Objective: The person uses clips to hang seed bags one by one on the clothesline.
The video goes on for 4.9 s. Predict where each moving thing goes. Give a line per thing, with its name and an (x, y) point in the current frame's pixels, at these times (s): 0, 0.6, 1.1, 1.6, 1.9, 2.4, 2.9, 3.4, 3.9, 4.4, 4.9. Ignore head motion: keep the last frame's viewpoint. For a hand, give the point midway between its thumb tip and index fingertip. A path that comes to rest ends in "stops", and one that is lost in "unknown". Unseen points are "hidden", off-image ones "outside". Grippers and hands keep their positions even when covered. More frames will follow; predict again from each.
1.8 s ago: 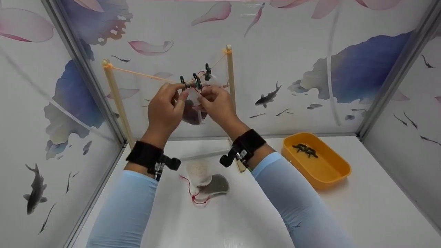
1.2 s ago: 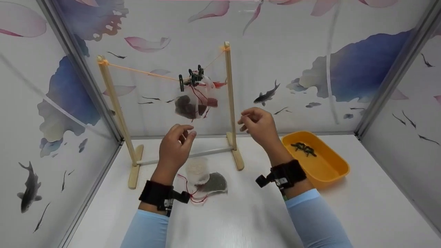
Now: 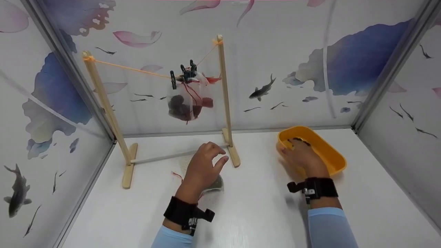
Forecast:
dark green clip: hidden hidden hidden hidden hidden (301, 154) (276, 146) (239, 141) (218, 154) (213, 153) (196, 147)
left hand: (229, 156) (233, 161) (245, 170) (257, 185) (257, 185) (256, 183) (246, 171) (223, 154) (219, 156) (213, 154) (198, 148)
right hand: (286, 146) (293, 160) (289, 151) (306, 164) (305, 163) (303, 151) (278, 141) (248, 141) (230, 154) (226, 154) (209, 197)

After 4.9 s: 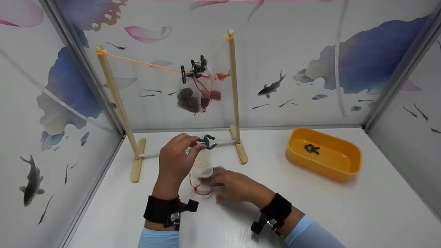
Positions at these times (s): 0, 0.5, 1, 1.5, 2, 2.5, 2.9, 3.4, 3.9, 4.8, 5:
dark green clip: (207, 142) (207, 142) (206, 142) (205, 142) (206, 141) (207, 142) (215, 137) (207, 61) (214, 48) (220, 53) (222, 51)
gray-green seed bag: (216, 175) (217, 178) (223, 173) (228, 166) (240, 157) (244, 156) (241, 134) (233, 101) (228, 82) stops
left hand: (208, 144) (207, 145) (206, 145) (206, 144) (206, 144) (207, 144) (212, 139) (204, 64) (211, 45) (218, 48) (219, 47)
right hand: (217, 192) (218, 191) (221, 184) (234, 163) (245, 147) (247, 141) (243, 121) (236, 81) (232, 61) stops

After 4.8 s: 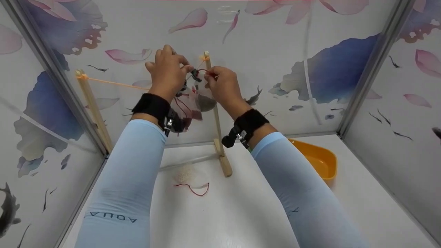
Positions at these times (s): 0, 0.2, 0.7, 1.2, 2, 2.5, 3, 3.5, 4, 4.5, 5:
dark green clip: (194, 74) (196, 72) (186, 86) stops
dark green clip: (291, 157) (291, 157) (291, 157) (291, 157) hidden hidden hidden hidden (291, 155) (245, 140) (217, 156)
gray-green seed bag: (205, 99) (205, 99) (206, 105) (199, 112) stops
left hand: (195, 68) (196, 67) (199, 70) (210, 134) (221, 167) (234, 178) (248, 195) (250, 196) (247, 192) (222, 161) (221, 157)
right hand: (208, 79) (208, 79) (210, 85) (229, 120) unknown

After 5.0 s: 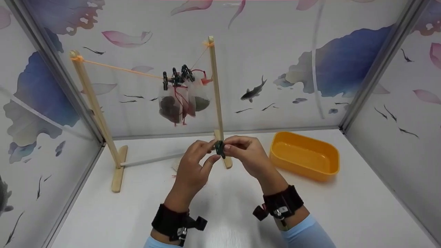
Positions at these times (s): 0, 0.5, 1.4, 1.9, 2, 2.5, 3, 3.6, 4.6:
dark green clip: (220, 148) (220, 151) (217, 145) (212, 145) (207, 144) (201, 142) (199, 143) (198, 142) (187, 82)
white seed bag: (176, 166) (176, 166) (176, 166) (176, 166) (176, 166) (176, 166) (200, 171) (202, 172) (220, 122)
left hand: (223, 149) (224, 150) (219, 149) (211, 146) (206, 145) (201, 145) (198, 144) (197, 143) (183, 87)
right hand: (226, 146) (222, 148) (226, 145) (222, 149) (215, 154) (209, 178) (217, 180) (215, 160) (226, 107)

